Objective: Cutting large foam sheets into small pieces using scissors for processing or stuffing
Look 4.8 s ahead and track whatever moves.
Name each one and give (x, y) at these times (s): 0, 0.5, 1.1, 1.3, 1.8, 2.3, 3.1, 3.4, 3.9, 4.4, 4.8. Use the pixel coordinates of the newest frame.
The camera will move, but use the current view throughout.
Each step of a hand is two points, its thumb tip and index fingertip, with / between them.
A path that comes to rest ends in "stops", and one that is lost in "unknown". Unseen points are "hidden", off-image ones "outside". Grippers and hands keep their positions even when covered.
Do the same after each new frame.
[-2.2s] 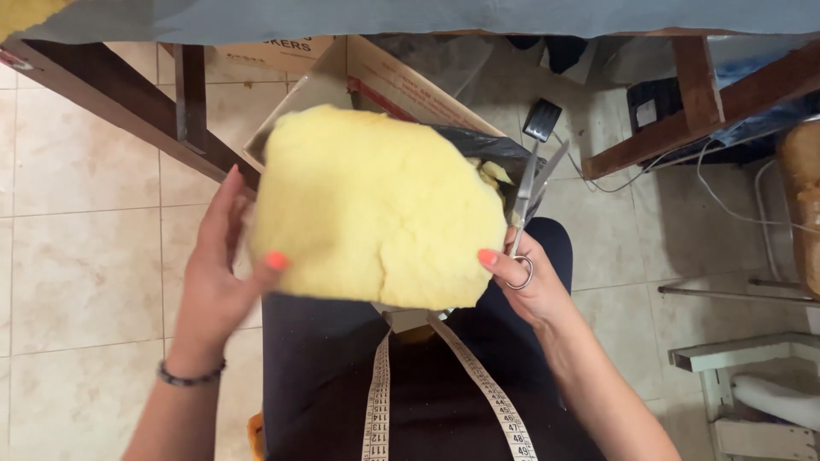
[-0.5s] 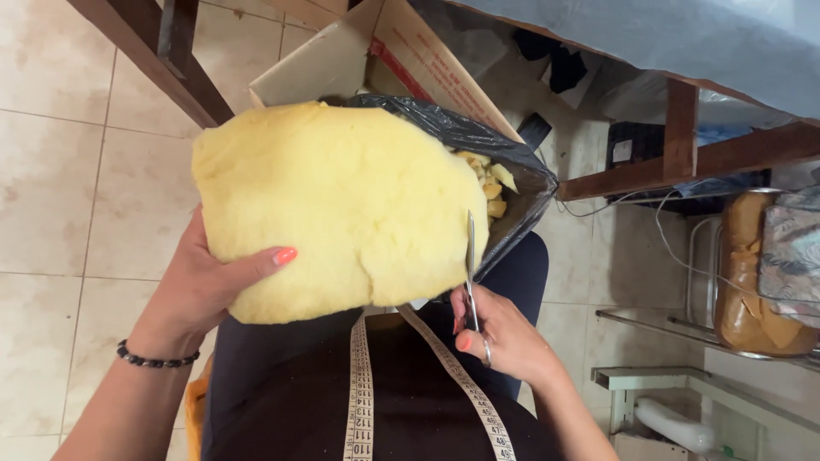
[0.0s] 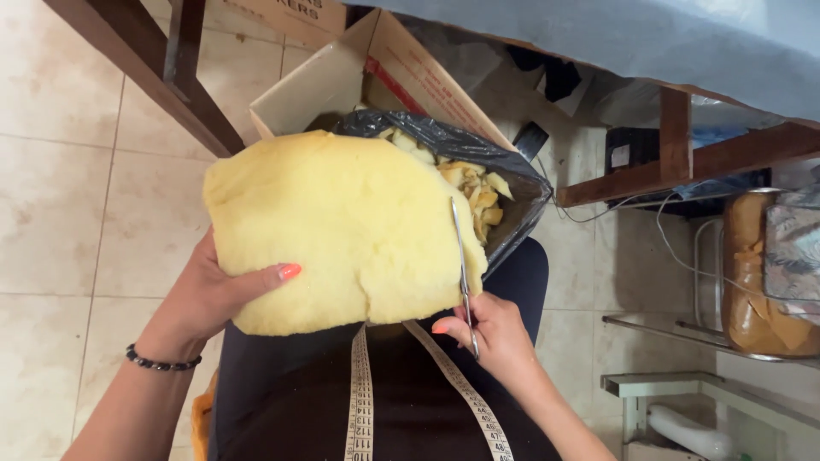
large yellow foam sheet: (340, 230) (342, 230) (352, 207) stops
metal scissors: (464, 279) (463, 260) (462, 256) (464, 252) (502, 252) (482, 255) (484, 257) (490, 264) (483, 263) (482, 283) (475, 266)
narrow yellow foam strip: (473, 250) (486, 247) (471, 223) (483, 217) (483, 198) (455, 205) (469, 216) (464, 210) (471, 223) (475, 214) (467, 226)
left hand: (291, 269)/(290, 206) (320, 255)/(302, 208) (462, 218)/(486, 196) (475, 205)/(494, 193) (475, 212)/(484, 181) (433, 212)/(458, 191) (449, 222)/(465, 211) (449, 218)/(462, 201) (456, 221)/(476, 214) (457, 217)/(465, 201) (459, 228)/(464, 215)
right hand: (438, 327)/(467, 327) (438, 296)/(466, 295) (434, 260)/(465, 261) (436, 266)/(464, 272) (490, 291)/(477, 297) (469, 287)/(471, 302) (471, 286)/(470, 303) (481, 296)/(476, 313) (472, 291)/(465, 307) (492, 309)/(461, 327) (462, 294)/(462, 312)

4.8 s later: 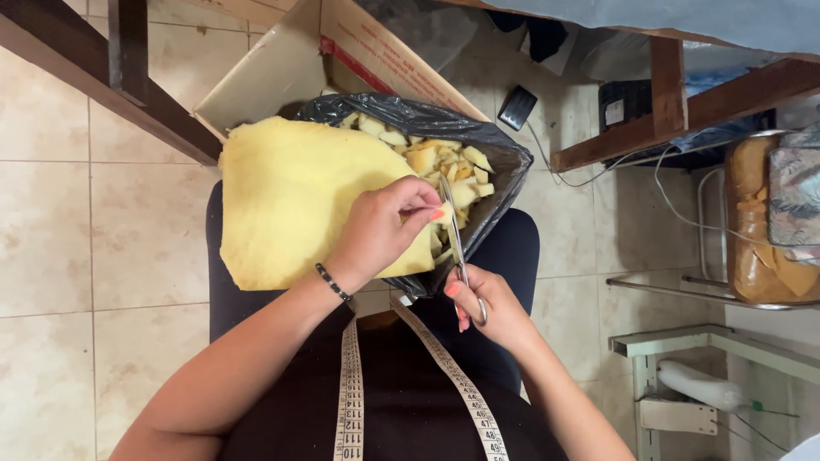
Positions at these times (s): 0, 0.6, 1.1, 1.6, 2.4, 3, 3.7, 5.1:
large yellow foam sheet: (320, 204) (320, 204) (320, 204) (320, 204) (294, 213) (285, 218) (292, 232) (294, 238)
metal scissors: (459, 251) (498, 258) (508, 245) (498, 264) (439, 272) (434, 263) (434, 259) (441, 262)
left hand: (435, 215)/(438, 201) (392, 220)/(398, 214) (470, 213)/(473, 201) (246, 229)/(198, 177) (268, 289)/(250, 231) (261, 288)/(238, 233) (269, 304)/(263, 255) (267, 300)/(255, 247)
right hand: (448, 282)/(449, 299) (492, 283)/(469, 288) (489, 266)/(470, 271) (459, 296)/(467, 294) (432, 320)/(424, 315) (410, 307)/(432, 315) (406, 313)/(455, 295) (439, 299)/(444, 315)

